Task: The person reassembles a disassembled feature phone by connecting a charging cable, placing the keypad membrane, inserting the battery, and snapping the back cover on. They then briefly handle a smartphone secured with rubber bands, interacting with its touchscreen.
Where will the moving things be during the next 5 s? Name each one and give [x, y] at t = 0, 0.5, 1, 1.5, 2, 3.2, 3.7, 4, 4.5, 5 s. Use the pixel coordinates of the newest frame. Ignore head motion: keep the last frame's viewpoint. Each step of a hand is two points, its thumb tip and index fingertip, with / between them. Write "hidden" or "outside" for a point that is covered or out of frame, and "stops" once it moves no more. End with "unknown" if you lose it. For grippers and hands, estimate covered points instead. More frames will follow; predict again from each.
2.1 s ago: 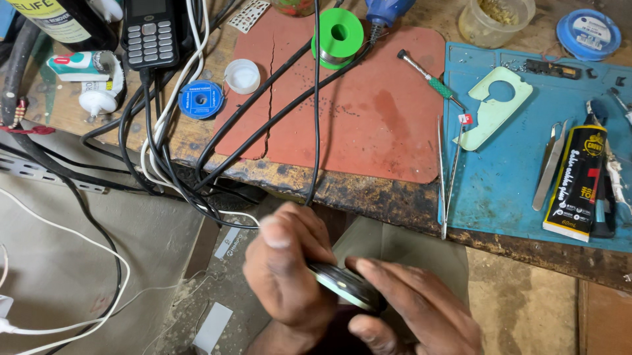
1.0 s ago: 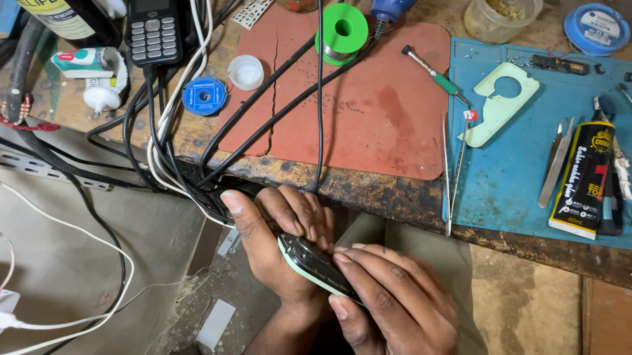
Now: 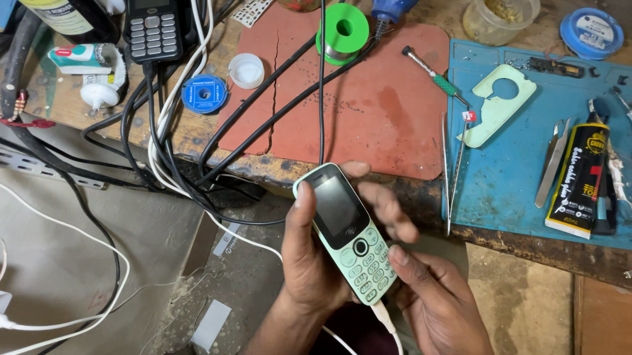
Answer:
mint green feature phone: [348, 235] [345, 225] [334, 236] [324, 222] [368, 207] [353, 202] [316, 189] [321, 190] [342, 196] [344, 196]
red phone battery: hidden hidden hidden hidden hidden [358, 226] [412, 142] [395, 154] stops
white charging cable: [389, 325] [380, 327] [386, 318] [403, 301] [368, 299] [345, 305] [350, 279] [349, 287] [353, 294] [352, 294]
left hand: [291, 179]/[356, 171] [337, 239]/[334, 191] [367, 261]/[350, 226] [326, 255]/[327, 168] [350, 218]/[393, 167] [326, 170]/[377, 156] [273, 156]/[339, 135] [274, 153]/[348, 136] [302, 157]/[358, 156] [302, 160]/[358, 161]
right hand: [401, 254]/[379, 252] [396, 274]/[414, 248] [405, 276]/[417, 254] [386, 289]/[421, 237] [399, 236]/[389, 223] [350, 276]/[395, 176] [399, 171]/[407, 155] [418, 173]/[429, 153] [338, 223]/[343, 195] [337, 219]/[340, 192]

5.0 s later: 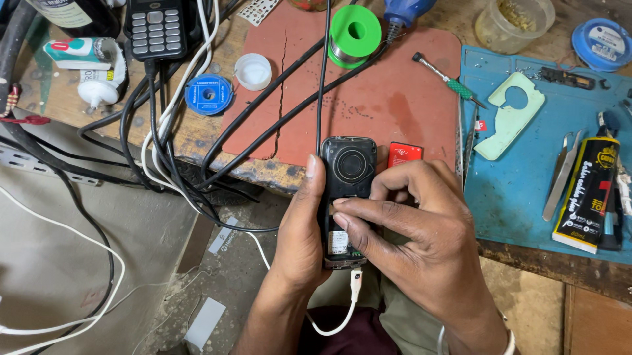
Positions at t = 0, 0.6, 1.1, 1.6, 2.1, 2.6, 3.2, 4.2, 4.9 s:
mint green feature phone: [348, 201] [347, 202] [348, 202] [349, 202] [340, 201] [351, 194] [327, 187] [370, 194] [384, 199]
small red and white SIM card: [480, 125] [480, 125] [480, 125] [480, 125] [480, 125] hidden hidden [384, 220] [392, 221]
white charging cable: [354, 302] [352, 302] [352, 302] [351, 301] [351, 300] [375, 298] [351, 293] [376, 291] [379, 295]
left hand: [306, 164]/[363, 167] [303, 161]/[374, 159] [305, 162]/[368, 167] [306, 160]/[372, 158] [297, 158]/[369, 158] [303, 153]/[384, 137] [275, 144]/[350, 145] [378, 234]/[370, 162] [389, 235]/[389, 171]
right hand: [341, 226]/[345, 199] [369, 229]/[373, 201] [342, 227]/[350, 200] [343, 227]/[345, 200] [397, 192]/[410, 165] [480, 128]/[494, 120] [498, 127]/[513, 122] [398, 220]/[424, 160] [394, 221]/[421, 164]

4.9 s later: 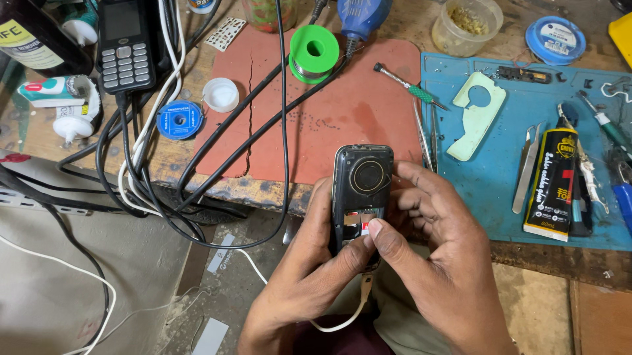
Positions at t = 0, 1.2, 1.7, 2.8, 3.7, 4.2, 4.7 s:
mint green feature phone: [361, 205] [357, 197] [356, 197] [357, 200] [339, 196] [341, 195] [329, 191]
small red and white SIM card: [367, 227] [365, 209] [358, 208] [360, 209] [346, 206] [347, 204] [336, 199]
white charging cable: [362, 301] [352, 294] [349, 296] [351, 297] [338, 297] [334, 291] [333, 287]
left hand: [368, 241]/[364, 178] [361, 224]/[351, 169] [342, 245]/[343, 166] [338, 260]/[343, 165] [349, 227]/[332, 162] [350, 218]/[339, 163] [310, 215]/[323, 155]
right hand: [372, 226]/[395, 168] [381, 230]/[388, 203] [368, 229]/[372, 201] [371, 233]/[370, 201] [387, 204]/[403, 140] [385, 208]/[390, 133] [382, 209]/[412, 143]

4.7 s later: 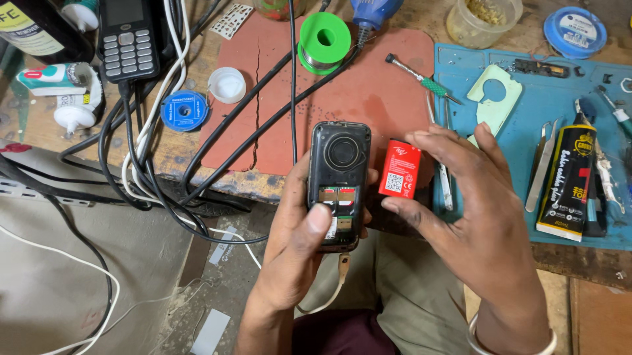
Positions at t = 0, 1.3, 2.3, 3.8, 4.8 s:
mint green feature phone: [338, 186] [337, 189] [329, 198] [348, 213] [281, 175]
red phone battery: [400, 170] [342, 218] [341, 226] hidden hidden
mint green back cover: [493, 107] [493, 107] [348, 183] [357, 212] hidden
white charging cable: [341, 284] [343, 287] [348, 317] [261, 261] [279, 279]
left hand: [319, 211]/[331, 149] [329, 193]/[336, 149] [301, 184]/[322, 128] [364, 248]/[356, 160] [280, 176]/[281, 148]
right hand: [390, 205]/[424, 138] [433, 179]/[447, 164] [349, 251]/[354, 234] [542, 212]/[542, 221] [432, 252]/[446, 206]

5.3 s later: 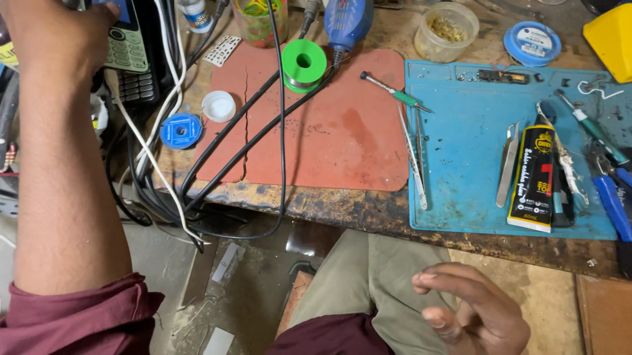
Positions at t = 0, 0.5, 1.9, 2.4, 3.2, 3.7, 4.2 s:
mint green feature phone: [197, 103] [134, 34] [123, 34] stops
white charging cable: [194, 199] [135, 134] [126, 107] stops
right hand: [425, 307]/[430, 274] [425, 313]/[429, 291] unknown

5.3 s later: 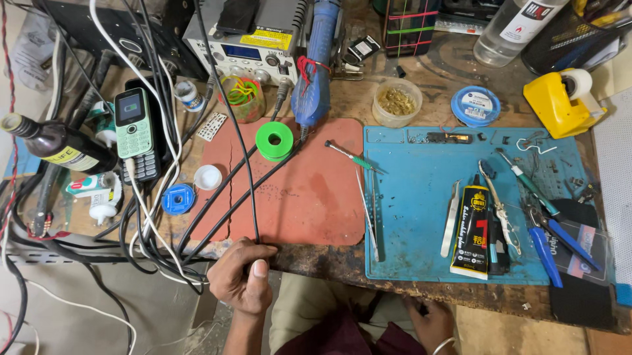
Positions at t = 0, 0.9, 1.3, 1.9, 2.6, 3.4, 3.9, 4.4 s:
smartphone wrapped in rubber bands: [409, 28] [409, 28] [409, 28] [409, 28] [409, 10] [394, 116] [357, 180] [339, 194]
left hand: [262, 257]/[267, 246] [255, 271]/[262, 263] [268, 252]/[271, 247] [323, 245]/[323, 241] [326, 251]/[326, 247] [320, 247]/[322, 242] [304, 234]/[319, 226] [295, 199]/[346, 188]
right hand: [400, 288]/[407, 285] [401, 305]/[408, 294] [429, 345]/[437, 338] [516, 220]/[529, 198] [380, 16]/outside [405, 158]/[466, 105] [346, 233]/[416, 165] [325, 251]/[386, 186]

